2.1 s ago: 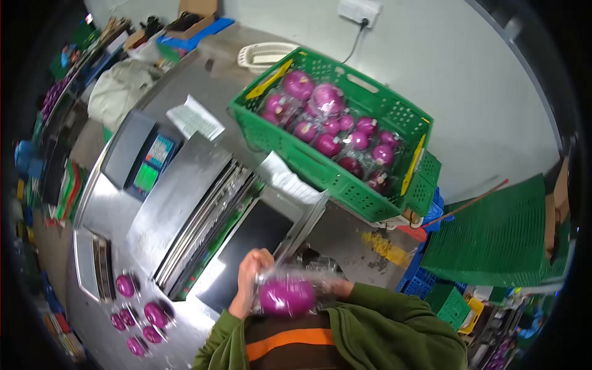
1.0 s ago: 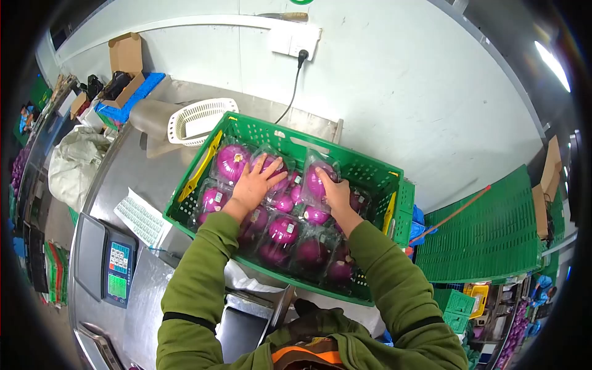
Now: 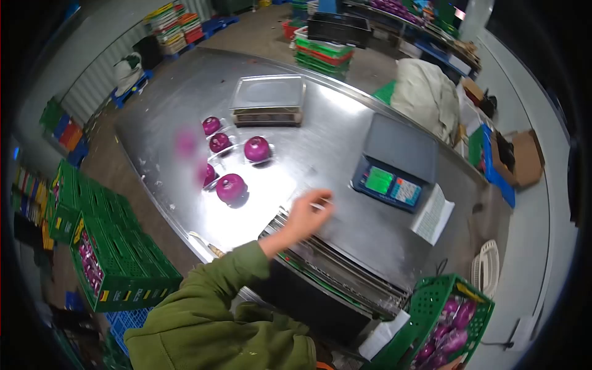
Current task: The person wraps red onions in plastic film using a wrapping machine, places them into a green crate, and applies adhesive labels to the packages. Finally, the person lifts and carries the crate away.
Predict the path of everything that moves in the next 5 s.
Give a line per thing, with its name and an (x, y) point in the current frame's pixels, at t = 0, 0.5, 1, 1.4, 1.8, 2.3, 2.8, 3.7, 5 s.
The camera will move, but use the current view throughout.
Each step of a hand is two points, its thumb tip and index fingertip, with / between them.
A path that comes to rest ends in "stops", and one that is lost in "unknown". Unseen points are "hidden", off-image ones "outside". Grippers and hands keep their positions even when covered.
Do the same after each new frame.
red onion in clear tray: (257, 149) (263, 149) (338, 178) (377, 246) (377, 246) (377, 246) (375, 244) (309, 320) outside
clear plastic wrapping film: (338, 277) (338, 277) (338, 277) (338, 277) (343, 272) (382, 230) (365, 259) (342, 272) (342, 272)
left hand: (332, 211)/(329, 195) (263, 163)/(265, 133) (332, 199)/(350, 161) (364, 267)/(391, 234) (312, 250)/(301, 255) (379, 201)/(380, 198) (355, 225)/(350, 235) (317, 289)/(308, 288) outside
right hand: (462, 352)/(466, 360) (422, 288)/(440, 278) (409, 309)/(421, 304) (395, 306)/(400, 308) (391, 299)/(389, 307) (423, 230)/(416, 229) (409, 255)/(395, 262) (339, 353)/(331, 354) outside

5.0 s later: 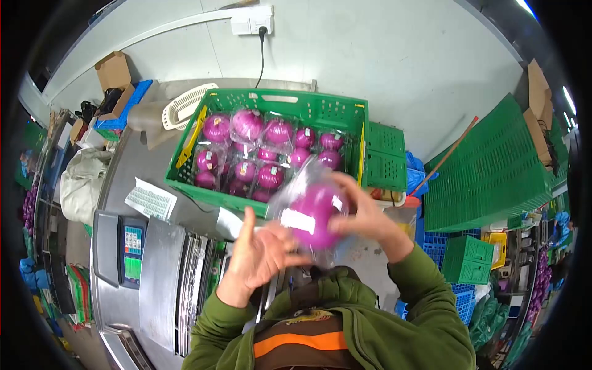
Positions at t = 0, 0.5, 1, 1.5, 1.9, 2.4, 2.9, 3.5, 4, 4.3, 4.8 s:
red onion in clear tray: (316, 215) (305, 135) hidden hidden hidden (308, 137) stops
large red onion in clear tray: outside outside outside outside outside (145, 288) (155, 282) (155, 282) (162, 283) (159, 281) (221, 317)
clear plastic wrapping film: (196, 287) (196, 287) (196, 287) (196, 287) (196, 287) (196, 287) (206, 292) (128, 270) (186, 275) (183, 274) (201, 294)
left hand: (259, 209)/(294, 207) (271, 144)/(282, 133) (243, 193)/(233, 174) outside outside (158, 306)/(128, 288) (183, 330)/(189, 340) (102, 309)/(106, 297) (138, 301)/(149, 293) (154, 310)/(165, 306) (204, 343)/(214, 351)
right hand: (330, 225)/(327, 178) (304, 122)/(320, 128) (321, 126)/(328, 118) (209, 157)/(221, 135) (183, 220)/(171, 201) (185, 237)/(181, 228) (192, 256)/(199, 247) (106, 222)/(108, 234) (141, 249)/(165, 255) (152, 243)/(166, 252) (233, 283)/(246, 293)

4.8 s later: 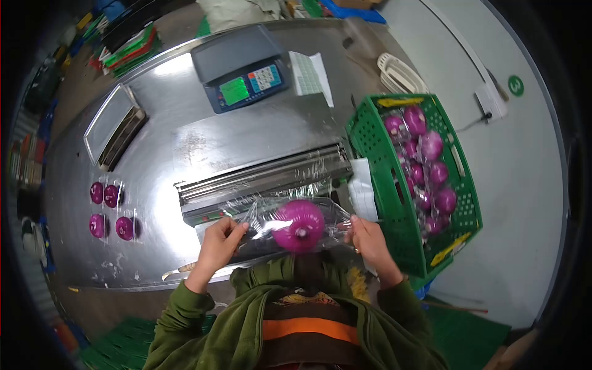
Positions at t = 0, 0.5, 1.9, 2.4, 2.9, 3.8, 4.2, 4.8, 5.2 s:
large red onion in clear tray: (298, 226) (313, 248) (412, 163) (405, 164) (403, 161) hidden hidden hidden (401, 151)
red onion in clear tray: (125, 228) (125, 228) (125, 228) (125, 228) (125, 228) (125, 228) (125, 227) (173, 164) (269, 135)
left hand: (245, 223)/(238, 236) (298, 218)/(291, 221) (375, 114)/(372, 110) (389, 125)/(382, 121) (388, 106)/(384, 108) (209, 183)/(204, 179) (138, 233)/(111, 220) (179, 183)/(157, 144) (266, 160)/(255, 106)
right hand: (349, 219)/(340, 234) (334, 244)/(326, 243) (426, 158)/(414, 164) (413, 158)/(411, 170) (411, 153)/(409, 167) (414, 159)/(420, 164) (327, 122)/(338, 106) (343, 158)/(343, 148) (342, 164)/(345, 159)

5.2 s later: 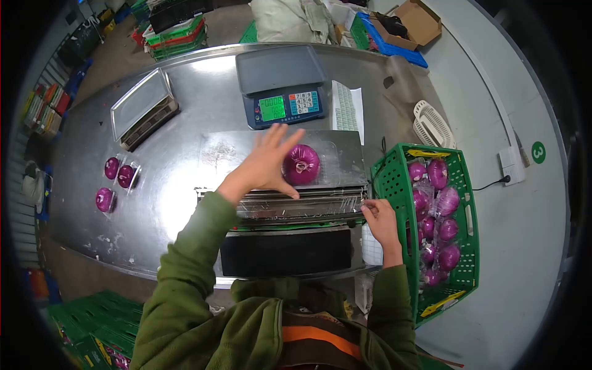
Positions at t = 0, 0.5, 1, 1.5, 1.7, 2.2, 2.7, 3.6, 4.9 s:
red onion in clear tray: (301, 165) (301, 165) (301, 165) (296, 166) (295, 165) (300, 255) (315, 272) (351, 327) (422, 235)
clear plastic wrapping film: (301, 206) (298, 213) (303, 147) (303, 182) (301, 184) (290, 209) stops
left hand: (295, 191)/(296, 136) (246, 217)/(239, 229) (270, 122)/(275, 124) (268, 153)/(270, 158) (260, 162)/(264, 170) (254, 242)/(246, 251) (304, 244)/(299, 244) (366, 294)/(358, 308) (412, 211)/(432, 202)
right hand: (363, 208)/(366, 204) (354, 212)/(359, 224) (344, 116)/(332, 122) (337, 146)/(328, 166) (341, 151)/(329, 164) (355, 254)/(350, 260) (343, 273)/(338, 276) (366, 351)/(381, 309) (428, 234)/(425, 241)

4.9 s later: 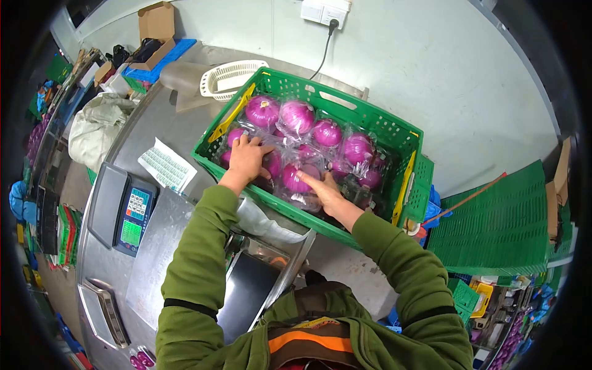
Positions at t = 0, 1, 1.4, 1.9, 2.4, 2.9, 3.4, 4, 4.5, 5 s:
dark red onion in clear tray: (146, 359) (144, 358) (151, 355) (148, 272) (159, 265) (159, 265) (159, 265) (160, 272) (239, 315) (269, 304)
clear plastic wrapping film: (201, 283) (201, 283) (201, 283) (201, 283) (200, 279) (160, 290) (176, 257) (189, 268) (198, 281) (198, 281)
left hand: (265, 177)/(272, 147) (149, 356)/(132, 363) (151, 353)/(142, 356) (156, 290)/(130, 268) (178, 311)/(176, 319) (122, 334)/(133, 341) (136, 273)/(144, 270) (147, 298)/(161, 301) (209, 330)/(216, 339) (243, 293)/(242, 299)
right hand: (298, 176)/(316, 172) (182, 224)/(186, 197) (201, 241)/(192, 216) (215, 251)/(209, 236) (204, 252)/(214, 240) (134, 230)/(142, 246) (144, 236)/(163, 238) (169, 230)/(180, 240) (269, 282)/(279, 284) (281, 313)/(273, 292)

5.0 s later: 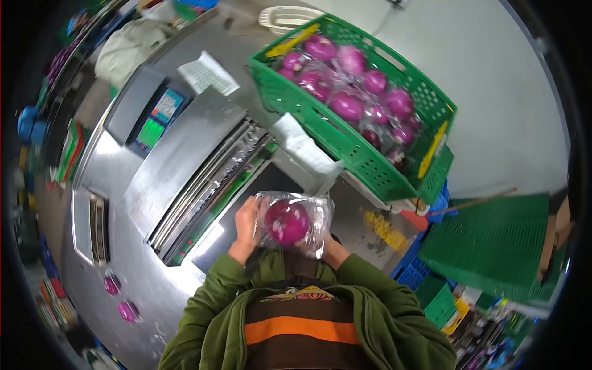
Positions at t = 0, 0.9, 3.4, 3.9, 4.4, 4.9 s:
dark red onion in clear tray: (287, 222) (378, 195) hidden hidden hidden hidden
red onion in clear tray: (128, 311) hidden hidden (138, 309) (179, 146) (184, 154)
left hand: (264, 201)/(260, 209) (360, 165)/(365, 178) unknown
right hand: (295, 237)/(291, 213) (389, 217)/(397, 181) unknown

